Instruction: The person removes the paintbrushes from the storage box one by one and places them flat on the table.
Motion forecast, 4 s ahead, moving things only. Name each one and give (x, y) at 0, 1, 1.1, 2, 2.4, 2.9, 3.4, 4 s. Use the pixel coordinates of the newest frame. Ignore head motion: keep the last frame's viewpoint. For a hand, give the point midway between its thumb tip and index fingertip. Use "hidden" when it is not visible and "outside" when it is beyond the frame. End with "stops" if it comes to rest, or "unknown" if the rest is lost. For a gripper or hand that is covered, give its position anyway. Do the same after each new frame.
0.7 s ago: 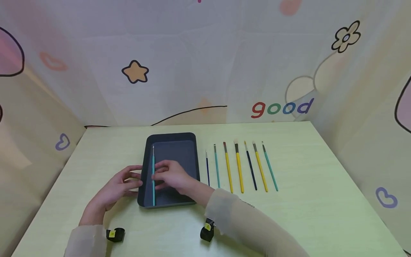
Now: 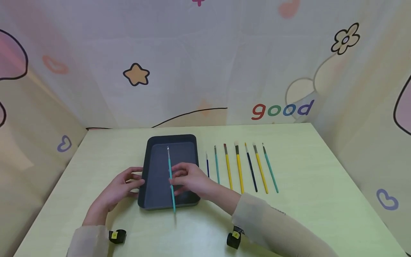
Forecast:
light blue paintbrush: (171, 179) (202, 170) (203, 171) (199, 173) (199, 173) (200, 172) (196, 173) (196, 173)
left hand: (151, 171) (147, 171) (146, 171) (145, 171) stops
right hand: (175, 173) (203, 164) (204, 165) (201, 166) (202, 166) (203, 168) (203, 165) (201, 171)

